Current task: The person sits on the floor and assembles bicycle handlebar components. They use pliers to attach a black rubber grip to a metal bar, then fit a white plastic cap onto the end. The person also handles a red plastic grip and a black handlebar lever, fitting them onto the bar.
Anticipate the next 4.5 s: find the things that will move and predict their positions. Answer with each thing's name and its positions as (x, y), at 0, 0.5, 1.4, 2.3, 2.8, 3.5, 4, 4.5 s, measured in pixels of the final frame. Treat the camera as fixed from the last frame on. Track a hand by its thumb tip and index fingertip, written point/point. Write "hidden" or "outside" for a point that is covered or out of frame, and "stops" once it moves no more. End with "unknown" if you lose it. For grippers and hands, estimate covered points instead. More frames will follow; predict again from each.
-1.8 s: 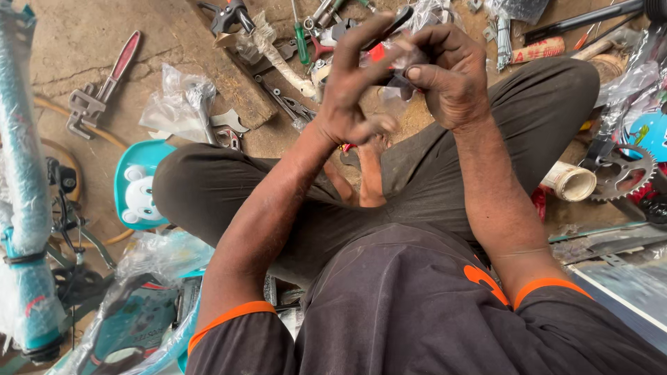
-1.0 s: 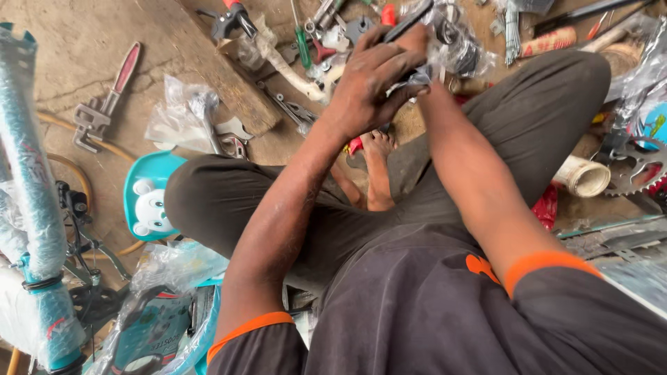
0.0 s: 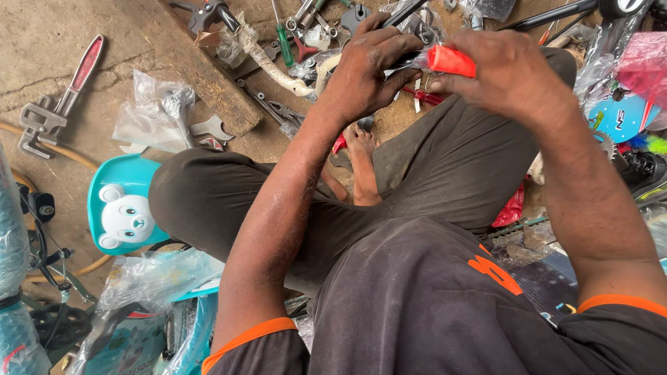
white wrapped handlebar: (297, 87) (296, 90) (287, 88) (285, 88) (281, 90) (275, 94) (266, 79) (264, 77)
red handlebar grip: (452, 60) (451, 60) (436, 60) (450, 49) (416, 61) (391, 66) (374, 69) (350, 77)
black brake lever: (404, 12) (406, 16) (394, 17) (387, 15) (370, 27) (380, 21) (373, 31) (363, 35)
left hand: (418, 72)/(421, 45) (420, 75)/(422, 47) (410, 72)/(404, 48) (413, 67)/(403, 45) (373, 55)/(359, 19) (358, 9)/(349, 5) (346, 5)/(347, 4) (341, 6)/(337, 19)
right hand: (435, 92)/(454, 45) (431, 91)/(446, 59) (429, 75)/(458, 55) (436, 77)/(456, 47) (436, 53)/(439, 36) (379, 81)/(397, 51) (380, 95)/(406, 58) (364, 96)/(384, 73)

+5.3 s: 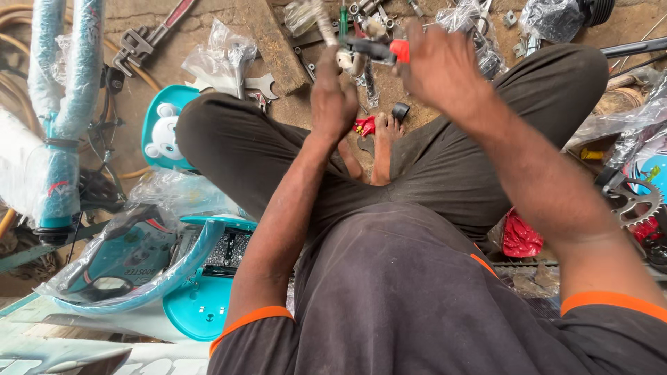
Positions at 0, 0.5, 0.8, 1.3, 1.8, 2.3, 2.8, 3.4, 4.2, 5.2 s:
white wrapped handlebar: (327, 29) (380, 33) (368, 9) outside outside outside outside outside (372, 5) (350, 18)
red handlebar grip: (400, 50) (303, 10) outside outside outside outside (270, 18) (274, 39) hidden (273, 86)
black brake lever: (365, 47) (345, 11) hidden hidden hidden outside outside outside hidden (287, 62)
left hand: (351, 72)/(331, 40) (325, 36)/(300, 14) outside outside outside outside (258, 20)/(258, 17) (264, 51)/(263, 44) (304, 17)/(291, 17) (305, 2)/(292, 23)
right hand: (398, 62)/(417, 34) (322, 94)/(320, 42) (378, 37)/(384, 32) outside/(362, 21) outside (367, 12)/(372, 12) (387, 12)/(389, 12) (384, 23)/(387, 22) (358, 29)/(360, 29) (368, 22)/(369, 22)

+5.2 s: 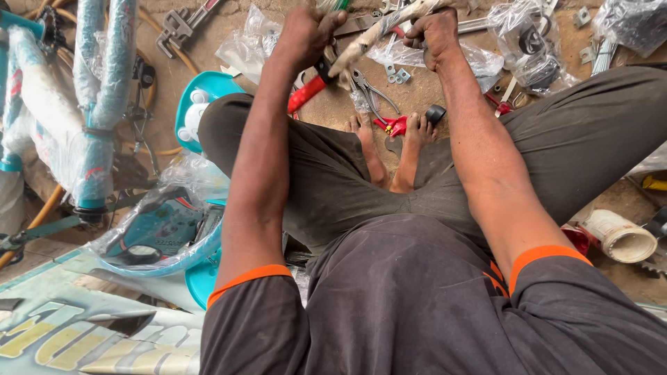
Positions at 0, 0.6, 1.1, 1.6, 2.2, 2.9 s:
white wrapped handlebar: (391, 23) (365, 18) (334, 1) hidden hidden hidden
red handlebar grip: (305, 94) (282, 79) (268, 23) (275, 4) outside outside
black brake lever: (321, 69) (299, 33) outside hidden hidden hidden
red screwdriver: (498, 104) (498, 104) (498, 104) (481, 113) (463, 122) (453, 72)
left hand: (340, 16)/(325, 37) (349, 93)/(338, 98) outside outside outside outside
right hand: (411, 28)/(412, 28) (397, 12)/(396, 14) (415, 21)/(414, 20) (481, 71)/(489, 66) (468, 107)/(476, 107) (473, 52)/(471, 53)

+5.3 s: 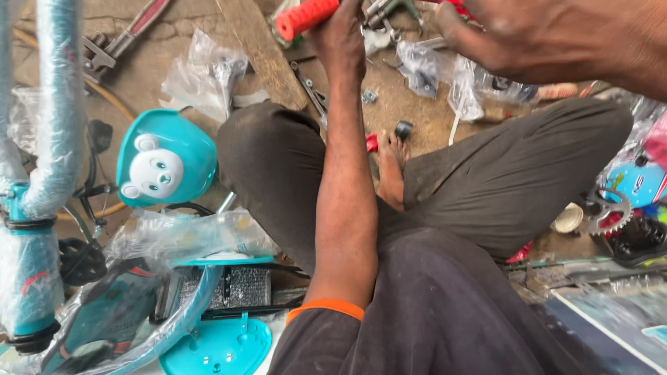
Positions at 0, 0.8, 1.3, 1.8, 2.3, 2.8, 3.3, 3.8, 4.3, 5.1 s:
white wrapped handlebar: (380, 8) (405, 11) (420, 3) outside (405, 0) (381, 28) (355, 24) (345, 12) (344, 17) (342, 18)
red handlebar grip: (306, 17) (307, 26) (317, 39) (302, 43) (306, 49) (276, 102) (262, 115) (242, 113) (235, 119) (230, 118)
black brake lever: hidden hidden (342, 3) outside (331, 3) (294, 51) (276, 70) (252, 63) (245, 69) (243, 66)
red screwdriver: (459, 8) (457, 17) (457, 22) (422, 12) (436, 41) (499, 103) (469, 80) (472, 82) (464, 76) (473, 79)
left hand: (356, 5)/(351, 3) (349, 3)/(339, 8) (363, 12)/outside (349, 10)/(322, 0) (352, 23)/(331, 14) (323, 72)/(320, 70) (445, 36)/(438, 25) (423, 52)/(424, 16) (422, 58)/(414, 40) (419, 55)/(415, 34)

